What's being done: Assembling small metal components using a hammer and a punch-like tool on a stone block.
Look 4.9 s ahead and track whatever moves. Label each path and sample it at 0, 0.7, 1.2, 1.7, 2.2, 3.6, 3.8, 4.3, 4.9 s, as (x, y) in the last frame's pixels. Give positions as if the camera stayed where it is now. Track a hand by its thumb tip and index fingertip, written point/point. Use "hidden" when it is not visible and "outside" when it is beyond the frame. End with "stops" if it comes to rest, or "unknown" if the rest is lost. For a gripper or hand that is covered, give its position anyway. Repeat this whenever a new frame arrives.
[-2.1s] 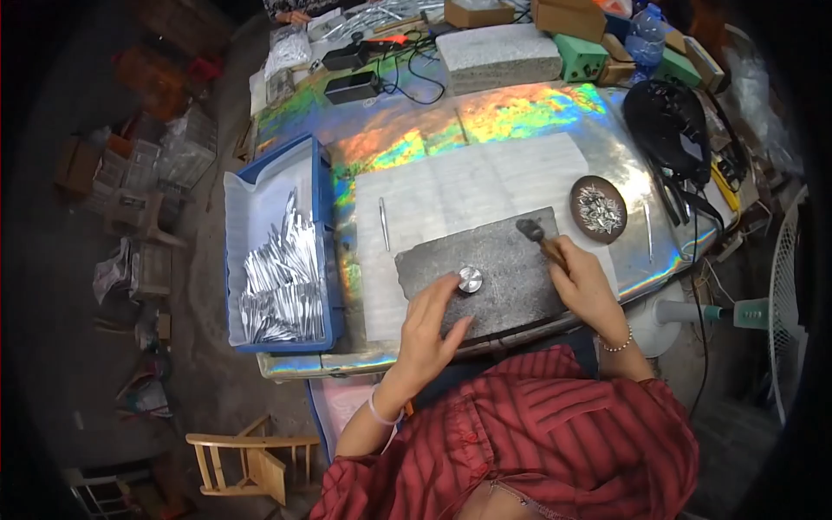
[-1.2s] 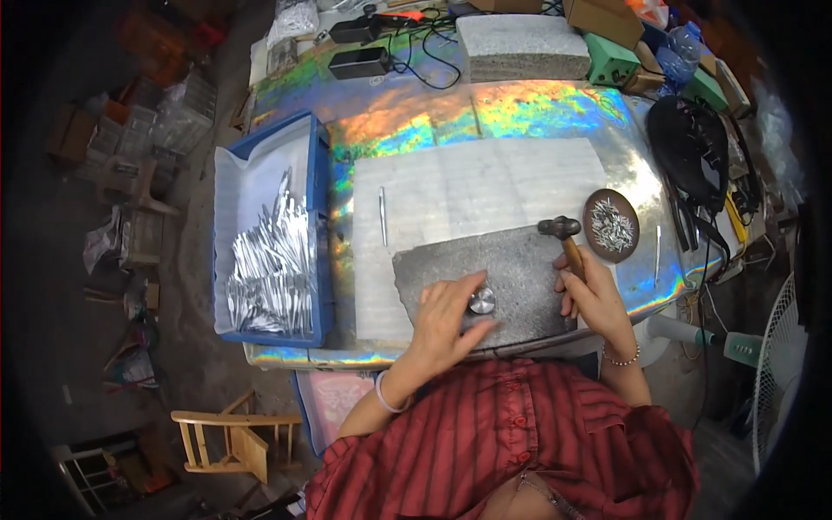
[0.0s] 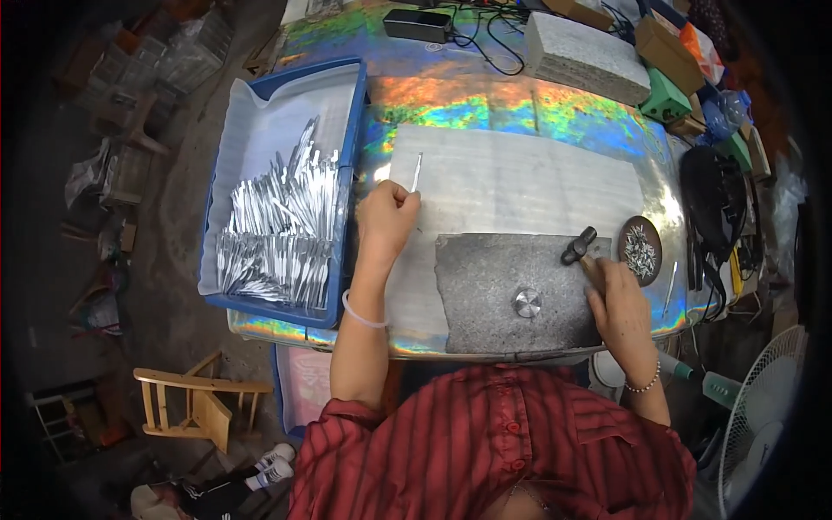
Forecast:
ball-peen hammer with wooden handle: (589, 261) (612, 247) stops
slim silver compass leg: (416, 177) (364, 307) (393, 302) (415, 289) (484, 299) (500, 271) (506, 272) (503, 279) (509, 273)
left hand: (413, 196)/(404, 204) (381, 321)/(378, 306) (393, 300)/(390, 288) (427, 302)/(410, 274) (503, 317)/(512, 310) (522, 290)/(529, 282) (529, 292)/(534, 285) (526, 294)/(530, 288) (528, 294)/(534, 292)
right hand: (599, 287)/(607, 263) (435, 230)/(430, 221) (404, 214)/(401, 209) (536, 218)/(524, 204) (566, 306)/(567, 299) (554, 285)/(552, 266) (558, 285)/(559, 270) (548, 285)/(558, 271) (552, 295)/(565, 281)

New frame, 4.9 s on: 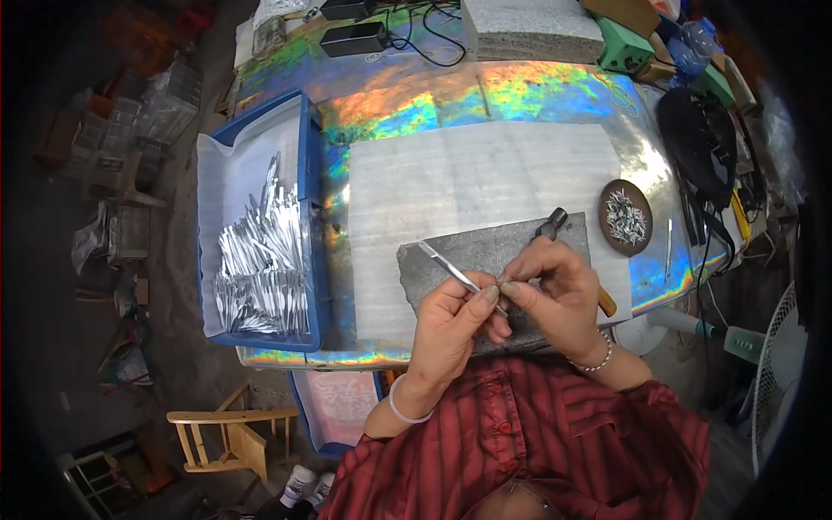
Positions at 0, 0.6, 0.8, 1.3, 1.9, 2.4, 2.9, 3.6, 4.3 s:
ball-peen hammer with wooden handle: (553, 229) (553, 229) (553, 229) (553, 229) (574, 239) (590, 251) (567, 282) (565, 286) (518, 371)
slim silver compass leg: (458, 276) (461, 280) (467, 282) (468, 284) (430, 292) (433, 291) (448, 298) (453, 300) (504, 319)
left hand: (486, 293)/(496, 288) (473, 294)/(484, 284) (474, 292)/(486, 282) (476, 296)/(487, 284) (445, 303)/(444, 292) (463, 300)/(460, 292) (482, 305)/(482, 301) (482, 304)/(483, 300) (500, 324)/(506, 309)
right hand: (511, 290)/(521, 274) (527, 302)/(535, 293) (522, 305)/(525, 295) (518, 303)/(524, 292) (551, 292)/(571, 239) (593, 278)/(598, 253) (557, 310)/(556, 294) (556, 312)/(553, 297) (521, 363)/(518, 345)

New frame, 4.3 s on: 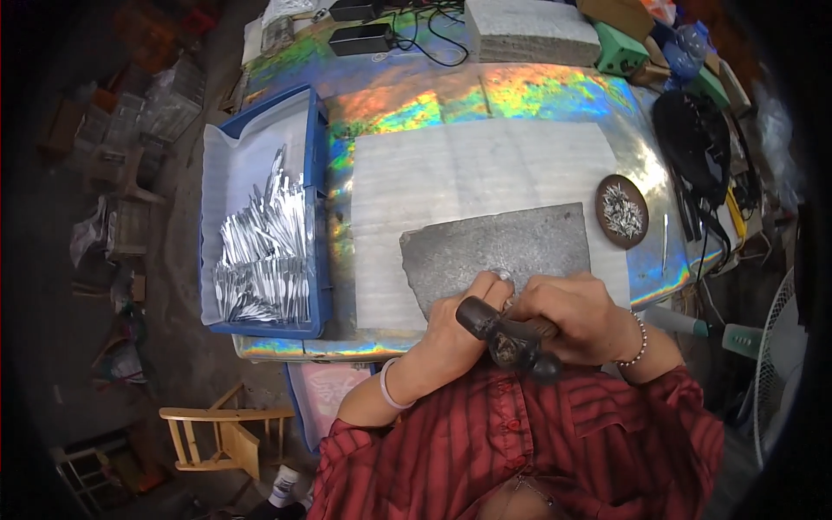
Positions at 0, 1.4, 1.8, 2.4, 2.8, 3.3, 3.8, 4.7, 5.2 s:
ball-peen hammer with wooden handle: (523, 341) (704, 443) (587, 280) (546, 245) stops
slim silver compass leg: (504, 304) (506, 300) (429, 266) (444, 248) (458, 253) (504, 269) (522, 298) (527, 326) (536, 291)
silver compass leg with clamp screw: (666, 239) (666, 239) (666, 239) (666, 239) (661, 227) (669, 287) (537, 290) (539, 320) (544, 290)
left hand: (500, 309)/(507, 293) (489, 302)/(505, 293) (456, 277)/(470, 278) (474, 260)/(478, 251) (471, 259)/(478, 258) (504, 264)/(519, 260) (516, 312)/(519, 300) (529, 321)/(524, 322) (544, 262)/(536, 271)
right hand: (524, 341)/(521, 319) (650, 403)/(660, 389) (604, 315)/(600, 264) (569, 286)/(568, 252) (665, 237)/(673, 224) (683, 253)/(672, 259) (539, 302)/(544, 283) (535, 300)/(545, 296) (537, 230)/(546, 245)

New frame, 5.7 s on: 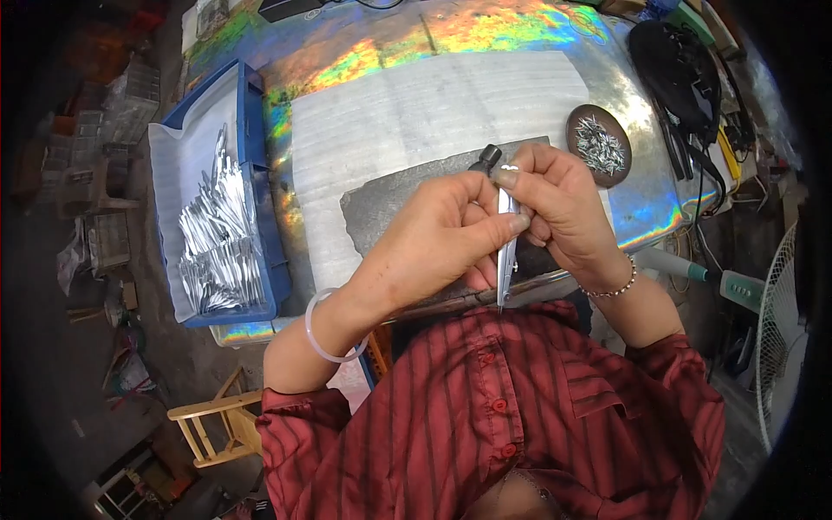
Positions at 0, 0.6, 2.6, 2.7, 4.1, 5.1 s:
ball-peen hammer with wooden handle: (487, 159) (487, 159) (517, 199) (520, 199) (517, 218) (528, 304)
slim silver compass leg: (502, 243) (510, 235) (404, 237) (405, 237) (412, 237) (465, 260)
silver compass leg with clamp screw: (512, 240) (523, 233) (645, 165) stops
left hand: (523, 219)/(505, 223) (539, 206)/(515, 214) (436, 242)/(439, 242) (436, 242)/(440, 242) (440, 241)/(442, 244) (454, 258)/(465, 252)
right hand: (506, 171)/(519, 187) (524, 164)/(530, 179) (538, 250)/(537, 217) (540, 252)/(537, 219) (538, 275)/(532, 228) (565, 332)/(553, 272)

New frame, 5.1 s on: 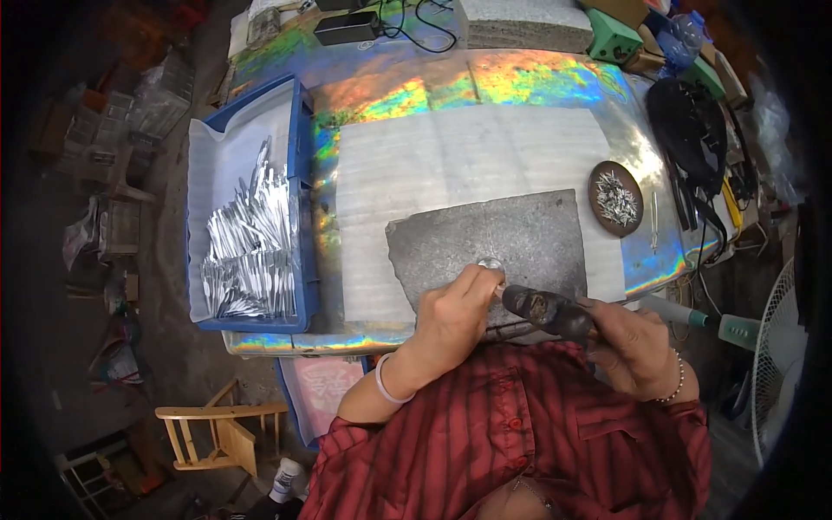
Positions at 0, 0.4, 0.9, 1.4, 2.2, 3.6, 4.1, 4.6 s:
ball-peen hammer with wooden handle: (566, 320) (585, 329) (560, 220) stops
slim silver compass leg: (497, 291) (491, 286) (424, 242) (437, 254) (536, 293) (542, 298) (543, 301) (542, 287)
silver compass leg with clamp screw: (653, 213) (653, 213) (653, 213) (647, 218) (568, 303) (568, 288) (553, 298) (550, 285)
left hand: (486, 289)/(498, 283) (483, 288)/(494, 281) (446, 253)/(451, 240) (451, 257)/(455, 253) (530, 300)/(537, 279) (539, 310)/(532, 300) (556, 278)/(547, 275) (559, 252)/(553, 255)
right hand: (584, 354)/(581, 299) (616, 360)/(616, 305) (571, 270)/(571, 231) (652, 206)/(658, 205) (574, 298)/(576, 288) (562, 297)/(568, 290) (553, 247)/(569, 256) (552, 224)/(564, 240)

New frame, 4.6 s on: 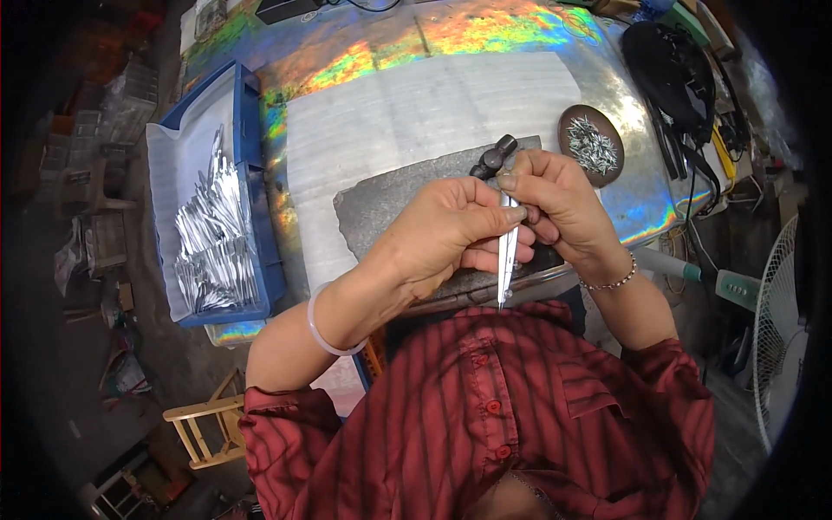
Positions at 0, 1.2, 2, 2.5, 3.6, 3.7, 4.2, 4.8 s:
slim silver compass leg: (503, 250) (527, 249) (503, 205) (504, 246) (499, 258) (498, 256) (492, 261) (479, 270)
silver compass leg with clamp screw: (512, 247) (538, 246) (645, 189) (637, 166) stops
left hand: (519, 209)/(514, 212) (558, 210)/(545, 215) (507, 187)/(494, 171) (474, 248)/(456, 243) (492, 280)/(496, 268) (493, 279)/(498, 266) (487, 278)/(496, 261) (474, 284)/(482, 268)
right hand: (509, 177)/(526, 194) (553, 180)/(564, 197) (649, 154)/(654, 163) (544, 269)/(530, 223) (495, 236)/(491, 237) (494, 236)/(491, 237) (483, 239)/(481, 241) (462, 248)/(462, 248)

